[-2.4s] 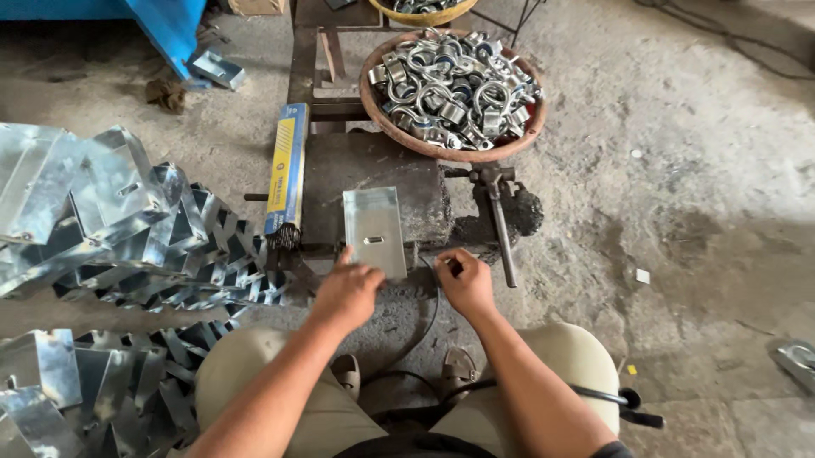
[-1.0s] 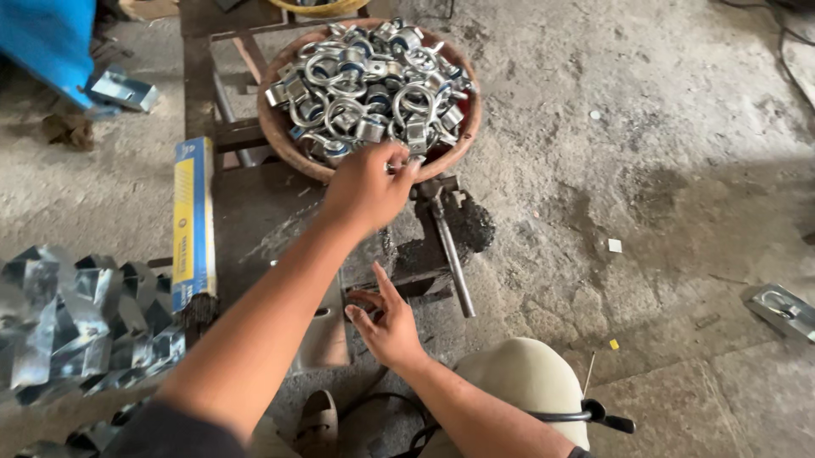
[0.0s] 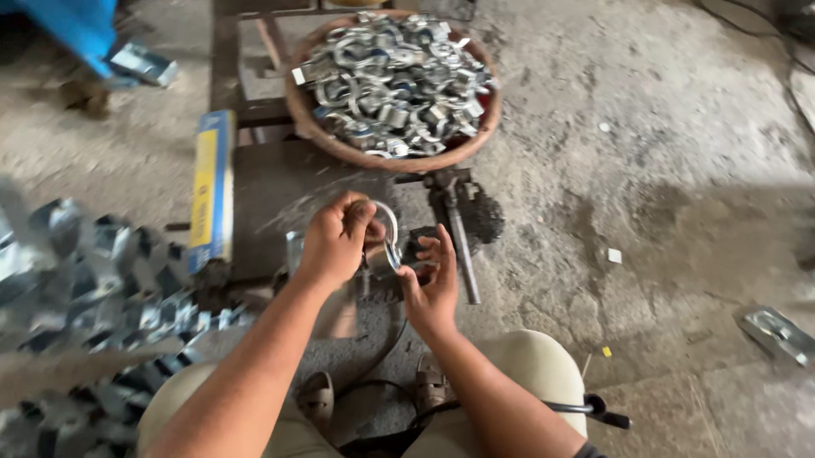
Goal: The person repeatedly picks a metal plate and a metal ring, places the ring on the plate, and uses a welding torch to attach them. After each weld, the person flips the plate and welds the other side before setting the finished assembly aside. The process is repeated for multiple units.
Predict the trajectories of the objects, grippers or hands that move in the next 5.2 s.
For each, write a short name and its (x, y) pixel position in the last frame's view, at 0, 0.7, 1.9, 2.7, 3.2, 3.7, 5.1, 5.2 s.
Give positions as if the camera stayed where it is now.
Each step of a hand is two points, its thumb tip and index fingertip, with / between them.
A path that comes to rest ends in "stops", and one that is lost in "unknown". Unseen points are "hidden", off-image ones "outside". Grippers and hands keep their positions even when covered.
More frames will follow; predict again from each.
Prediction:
slotted rectangular metal plate: (326, 293) (326, 293) (326, 293) (326, 293) (326, 293) (326, 293) (301, 186) (293, 206)
shiny metal ring with bracket: (385, 233) (338, 259) (343, 255) (343, 248) (334, 247) (330, 255) (300, 161) hidden
metal-handled hammer: (457, 229) (460, 222) hidden (386, 346) outside (383, 330) (419, 245) (442, 238)
left hand: (367, 206)/(373, 211) (342, 238)/(338, 233) (338, 230)/(338, 232) (327, 229)/(321, 213) (316, 231)/(312, 217) (314, 234)/(311, 221) (295, 177)/(274, 199) (314, 235)/(303, 240)
right hand: (397, 266)/(440, 227) (474, 263)/(494, 235) (788, 409)/outside (416, 359)/(430, 345) (541, 331)/(540, 328) (442, 341)/(442, 346) (464, 268)/(468, 242) (478, 265)/(483, 241)

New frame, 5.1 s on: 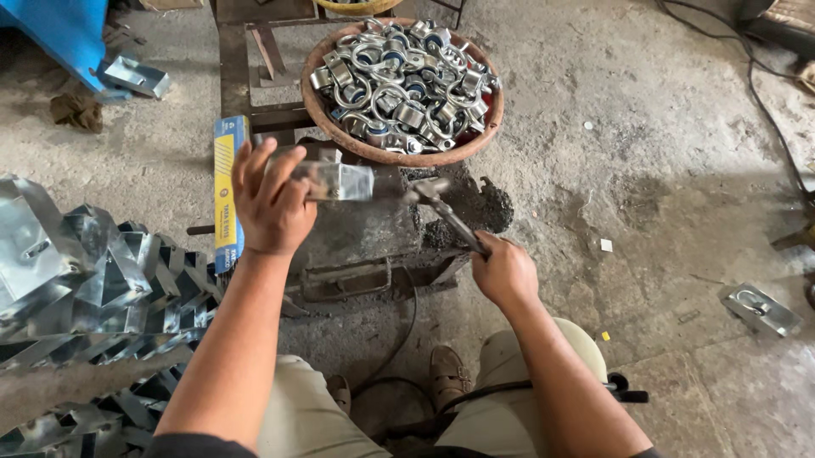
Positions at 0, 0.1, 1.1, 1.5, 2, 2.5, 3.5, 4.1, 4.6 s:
slotted rectangular metal plate: (329, 181) (318, 201) (331, 212) stops
black welding electrode holder with cable: (624, 389) (624, 389) (624, 389) (592, 363) (542, 234) (446, 221) (411, 247) (398, 250) (392, 251)
left hand: (323, 172)/(304, 193) (338, 229)/(329, 233) (331, 201)/(328, 195) (340, 199)/(338, 193) (342, 199)/(335, 191) (336, 203)/(335, 196) (327, 204)/(327, 200) stops
right hand: (478, 255)/(479, 231) (488, 253)/(491, 231) (606, 345)/(632, 335) (591, 338)/(579, 341) (577, 231)/(562, 201) (433, 243)/(474, 201) (414, 264)/(432, 220) (399, 274)/(420, 225) (394, 279)/(418, 226)

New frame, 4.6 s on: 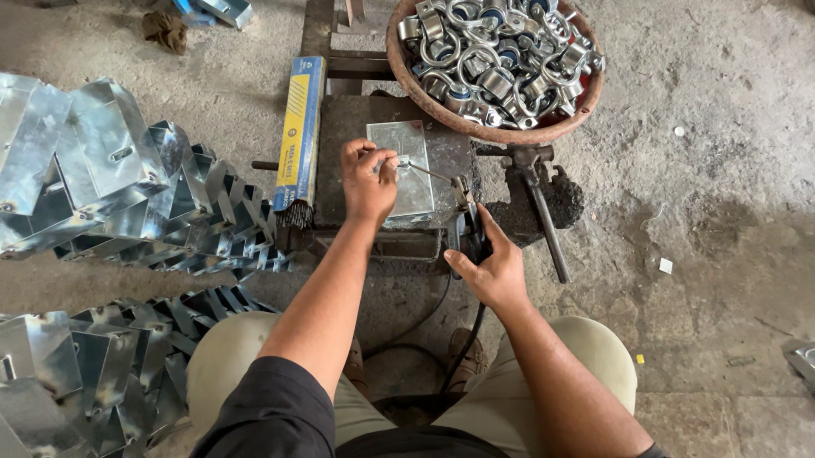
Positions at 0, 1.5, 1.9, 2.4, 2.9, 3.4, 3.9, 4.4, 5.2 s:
slotted rectangular metal plate: (402, 169) (402, 169) (402, 169) (402, 169) (402, 169) (402, 169) (402, 169) (370, 219) (411, 228)
black welding electrode holder with cable: (467, 225) (460, 228) (457, 230) (455, 230) (463, 232) (451, 240) (443, 253) (449, 264) (557, 267)
left hand: (394, 163)/(394, 159) (390, 166)/(390, 161) (390, 162)/(387, 160) (390, 164)/(387, 158) (386, 167)/(384, 163) (375, 168)/(372, 170) (356, 185)/(360, 180) (345, 196)/(338, 186) (448, 261)/(390, 228)
right hand: (447, 253)/(482, 204) (441, 257)/(476, 206) (438, 258)/(473, 205) (438, 258)/(473, 207) (451, 248)/(470, 212) (439, 260)/(459, 218) (425, 280)/(448, 234) (432, 281)/(455, 239) (544, 285)/(556, 244)

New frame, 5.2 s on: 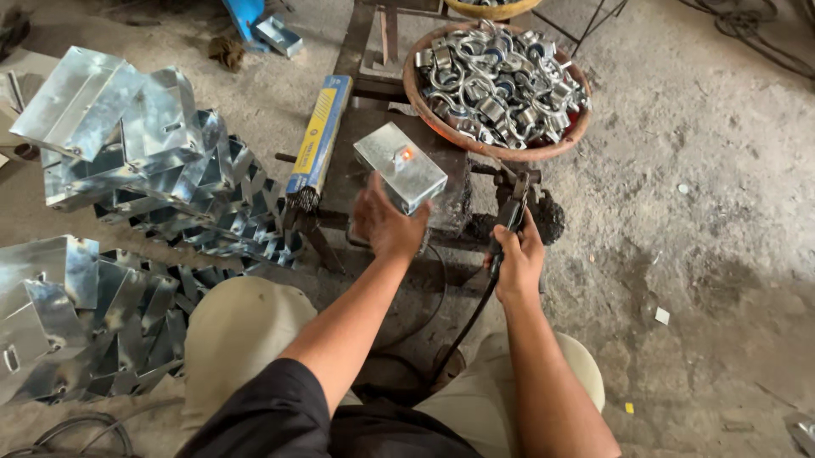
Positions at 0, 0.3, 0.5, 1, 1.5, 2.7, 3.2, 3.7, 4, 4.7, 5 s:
slotted rectangular metal plate: (400, 167) (401, 164) (400, 163) (398, 161) (399, 164) (414, 177) stops
black welding electrode holder with cable: (511, 216) (517, 213) (527, 216) (511, 209) (512, 195) (475, 207) (462, 206) stops
left hand: (429, 211)/(386, 177) (478, 222)/(472, 183) (471, 210)/(458, 190) (368, 205)/(350, 125) (378, 176)/(351, 140) (369, 203)/(371, 146) (373, 203)/(369, 152) (369, 204)/(371, 148) (374, 204)/(376, 144) (369, 206)/(372, 148) (369, 207)/(370, 152)
right hand: (499, 228)/(515, 203) (506, 224)/(521, 201) (517, 223)/(531, 200) (503, 215)/(515, 193) (503, 207)/(517, 184) (456, 224)/(486, 196) (446, 228)/(475, 192) stops

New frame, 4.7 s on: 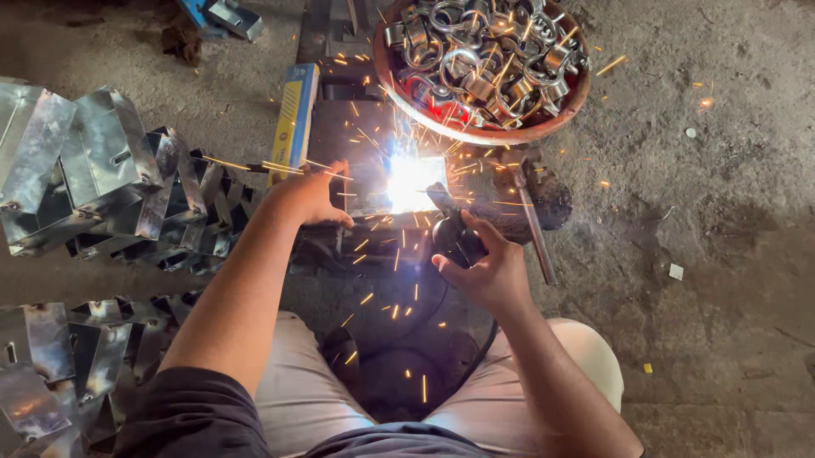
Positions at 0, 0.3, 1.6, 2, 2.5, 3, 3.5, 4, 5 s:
black welding electrode holder with cable: (452, 230) (454, 231) (359, 257) (355, 254) (351, 248) (356, 250) (360, 249) (359, 251) (660, 391)
left hand: (349, 231)/(344, 160) (349, 231)/(342, 164) (424, 335)/(432, 322) (424, 340)/(436, 330) (429, 346)/(440, 332) (424, 343)/(432, 335) (429, 341)/(434, 333) (427, 344)/(431, 332) (362, 234)/(361, 167)
right hand: (438, 262)/(466, 212) (439, 258)/(467, 211) (369, 292)/(369, 259) (366, 279)/(368, 249) (365, 276)/(365, 242) (369, 277)/(372, 246) (374, 276)/(376, 245) (373, 276)/(374, 245) (689, 375)/(658, 373)

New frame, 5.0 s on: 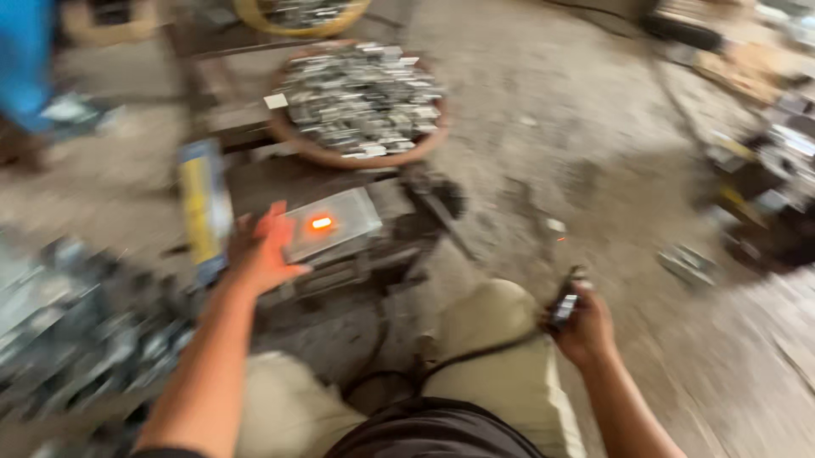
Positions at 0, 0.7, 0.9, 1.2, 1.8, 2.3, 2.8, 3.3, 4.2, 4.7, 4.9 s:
slotted rectangular metal plate: (330, 224) (495, 244) (692, 229) (744, 295) hidden hidden hidden hidden hidden hidden hidden
black welding electrode holder with cable: (567, 303) (548, 341) (552, 343) (562, 347) hidden hidden hidden (554, 325) stops
slotted rectangular metal plate: hidden hidden hidden hidden outside outside outside (282, 289) (332, 265) stops
shiny metal ring with bracket: hidden hidden hidden hidden hidden hidden hidden hidden (355, 131) (366, 140) (361, 205)
left hand: (305, 274)/(286, 214) (515, 268)/(550, 211) (666, 272)/(682, 188) (487, 290)/(482, 249) (23, 444)/outside outside outside (251, 301)/(245, 301) (364, 132)/(345, 106) (374, 146)/(365, 144) (344, 194)/(353, 198)
right hand: (580, 285)/(562, 293) (584, 335)/(579, 356) (590, 340)/(591, 362) (593, 327)/(593, 341) (372, 276)/(379, 275) (362, 293)/(368, 289) (361, 294)/(367, 290) (379, 284)/(388, 285) (361, 261)/(367, 256) (395, 233)/(407, 216) (389, 243)/(416, 213)

